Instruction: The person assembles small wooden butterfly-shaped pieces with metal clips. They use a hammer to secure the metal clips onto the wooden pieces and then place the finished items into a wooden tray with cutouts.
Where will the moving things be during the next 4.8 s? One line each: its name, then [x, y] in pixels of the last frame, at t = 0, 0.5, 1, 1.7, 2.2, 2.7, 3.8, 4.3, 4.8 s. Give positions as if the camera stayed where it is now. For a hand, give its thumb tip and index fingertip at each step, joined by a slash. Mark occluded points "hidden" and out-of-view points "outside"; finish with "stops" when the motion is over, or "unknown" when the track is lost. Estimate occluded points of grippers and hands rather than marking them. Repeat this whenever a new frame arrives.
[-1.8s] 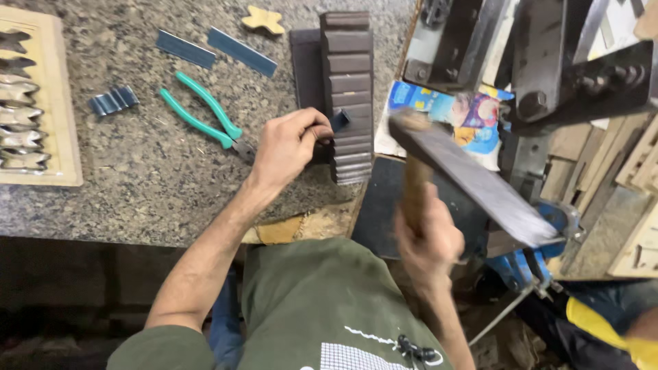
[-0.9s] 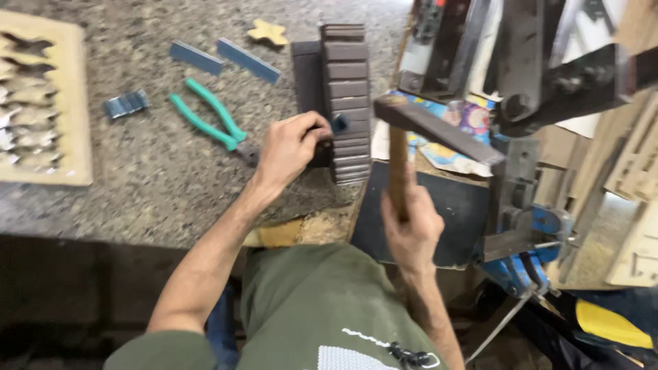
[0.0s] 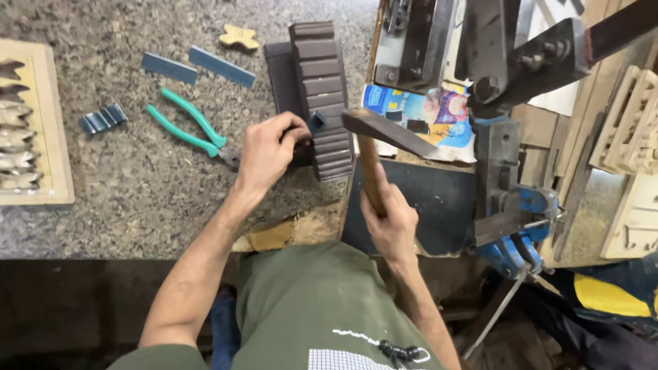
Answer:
wooden-handled hammer: [370, 154] [423, 224] [421, 204] stops
small bent blue steel clip: [316, 122] [378, 197] [431, 264] [412, 246] [489, 286] [489, 295] [498, 296] [488, 298] [515, 303]
wooden butterfly-shaped piece: hidden [404, 224] [404, 224] [419, 229] [523, 304] [534, 318] [541, 318] [537, 323] [528, 317]
left hand: [305, 127]/[308, 126] [372, 196]/[379, 178] [425, 285]/[434, 263] [411, 249]/[411, 231] [489, 292]/[488, 272] [480, 294]/[492, 284] [489, 299]/[498, 283] [474, 292]/[491, 287] [515, 326]/[514, 291]
right hand: [369, 195]/[385, 164] [415, 236]/[428, 214] [427, 261]/[439, 248] [410, 232]/[422, 218] [515, 310]/[524, 280] [517, 325]/[541, 302] [524, 325]/[546, 298] [519, 324]/[546, 310] [511, 317]/[542, 305]

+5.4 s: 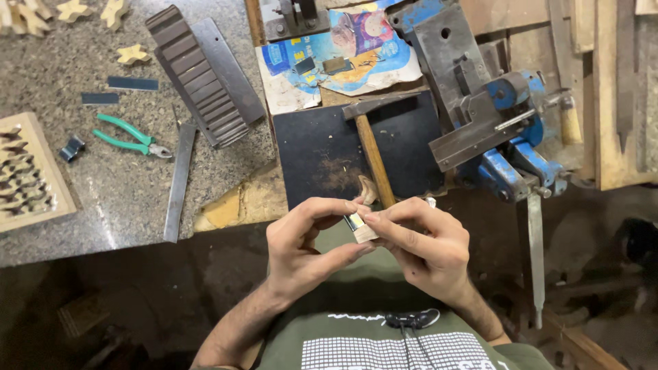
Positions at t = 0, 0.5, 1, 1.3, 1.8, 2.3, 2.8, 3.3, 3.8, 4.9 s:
wooden-handled hammer: [369, 144] [369, 144] [369, 144] [369, 144] [369, 144] [369, 144] [369, 144] [369, 144] [369, 144] [348, 144]
small bent blue steel clip: [354, 221] [248, 258] [36, 324] outside [24, 277] [65, 238] [77, 226] [87, 235] [85, 216] outside
wooden butterfly-shaped piece: [365, 232] [287, 261] [106, 317] [37, 319] [83, 273] [106, 235] [125, 223] [134, 237] [157, 210] [299, 172]
left hand: [364, 246]/[352, 205] [267, 274]/[231, 246] [34, 337]/outside outside [28, 281]/[15, 272] [58, 242]/[62, 230] [77, 229]/[75, 224] [89, 236]/[82, 233] [84, 215]/[76, 208] outside
right hand: [377, 237]/[366, 212] [278, 259]/[267, 246] [84, 291]/[70, 287] [16, 295]/outside [43, 291]/[45, 249] [58, 255]/[60, 204] [84, 237]/[81, 197] [109, 253]/[83, 215] [140, 222]/[130, 187] [336, 156]/[355, 132]

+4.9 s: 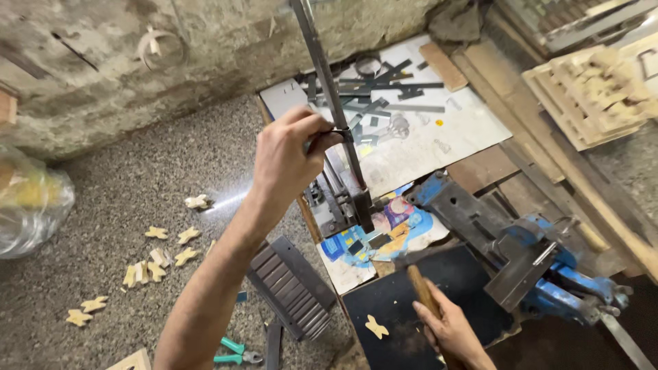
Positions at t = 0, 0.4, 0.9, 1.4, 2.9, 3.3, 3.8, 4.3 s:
wooden-handled hammer: [422, 291] [432, 214] [396, 189] [414, 271] [394, 334] stops
small bent blue steel clip: [343, 136] [346, 135] [332, 130] [323, 155] outside outside outside outside
wooden butterfly-shaped piece: [376, 327] [376, 327] [376, 327] [376, 327] outside outside outside outside
left hand: [338, 136]/[330, 130] [339, 133]/[335, 126] [329, 133]/[328, 125] [312, 166]/[319, 162] outside outside outside outside
right hand: [416, 305]/[421, 277] [410, 226]/[429, 199] [377, 206]/[382, 198] [408, 279]/[415, 247] outside outside outside outside

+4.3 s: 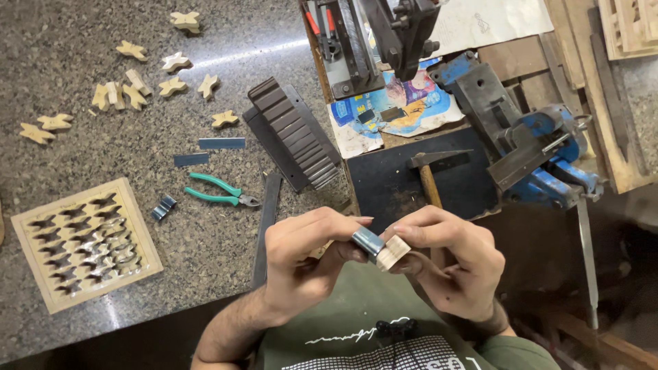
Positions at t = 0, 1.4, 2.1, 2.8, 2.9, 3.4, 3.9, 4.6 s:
small bent blue steel clip: [367, 242] [350, 248] [292, 215] [292, 215] [298, 210] [391, 167] [498, 84] [488, 90]
wooden butterfly-shaped piece: [392, 253] [372, 257] [339, 248] [368, 210] stops
long steel lever of the blue bending machine: [588, 261] [588, 261] [588, 261] [588, 261] [588, 261] [537, 242] [516, 263] [519, 286]
left hand: [351, 241]/[363, 232] [349, 248]/[354, 245] [297, 223]/[301, 216] [289, 221]/[305, 212] [297, 219]/[310, 209] [388, 181]/[384, 170] [489, 91]/[495, 79] [475, 89]/[489, 82]
right hand: [398, 256]/[403, 229] [377, 268]/[384, 235] [350, 258]/[355, 238] [371, 208]/[379, 199] [380, 218]/[386, 209] [533, 250]/[551, 237] [561, 291]/[569, 296] [582, 322]/[587, 318]

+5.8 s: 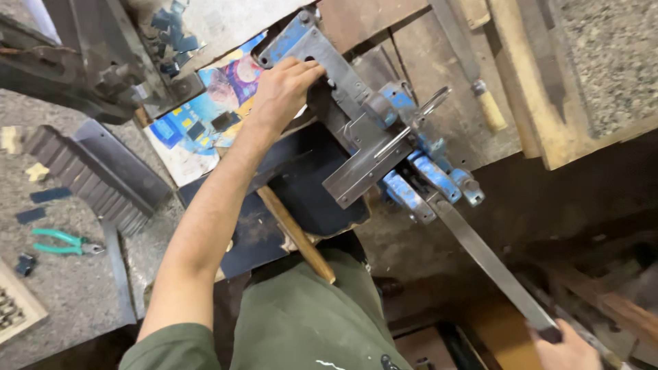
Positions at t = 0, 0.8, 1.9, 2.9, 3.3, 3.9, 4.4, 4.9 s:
small bent blue steel clip: [323, 76] [323, 69] [320, 70] [105, 311] [128, 292] [129, 284] [128, 318] [134, 337]
wooden butterfly-shaped piece: [229, 245] [229, 245] [229, 245] [229, 245] [229, 245] [245, 230] [171, 307] [178, 329]
left hand: [302, 83]/[317, 72] [300, 80]/[318, 66] [310, 85]/[317, 65] [102, 357]/[74, 344] [123, 305]/[122, 287] [119, 287]/[126, 265] [117, 320]/[123, 298] [135, 332]/[120, 325]
right hand: [523, 317]/[540, 312] [513, 297]/[526, 293] [524, 318]/[544, 310] [130, 316]/[137, 292] [130, 302]/[142, 287] [231, 240]/[240, 222] [150, 339]/[139, 310] [142, 364]/[115, 350]

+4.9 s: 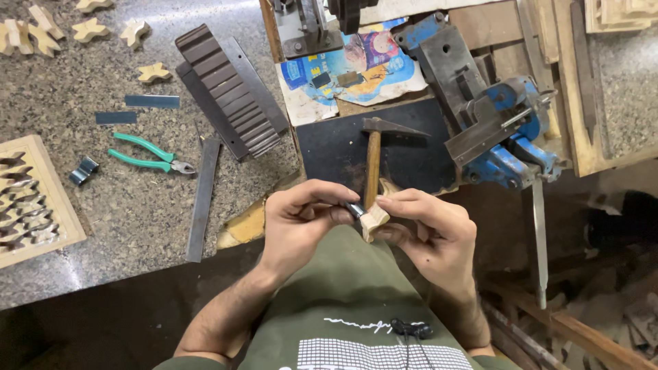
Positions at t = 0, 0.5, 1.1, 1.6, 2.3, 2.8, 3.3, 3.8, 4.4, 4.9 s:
wooden-handled hammer: [373, 164] [373, 164] [373, 164] [383, 172] [407, 149] [464, 16] outside [466, 28] [458, 20] [455, 10]
small bent blue steel clip: [355, 211] [361, 215] [351, 195] [298, 129] outside outside outside outside outside outside
wooden butterfly-shaped piece: [373, 221] [375, 225] [366, 207] [356, 176] stops
left hand: [346, 211]/[351, 193] [348, 217]/[354, 199] [348, 201]/[333, 160] [303, 136]/[295, 122] outside outside outside outside outside outside
right hand: [378, 229]/[384, 199] [380, 236]/[388, 202] [377, 215]/[383, 184] [368, 176]/[384, 156] [402, 153]/[401, 132] [429, 32]/outside outside [429, 17]/outside outside outside

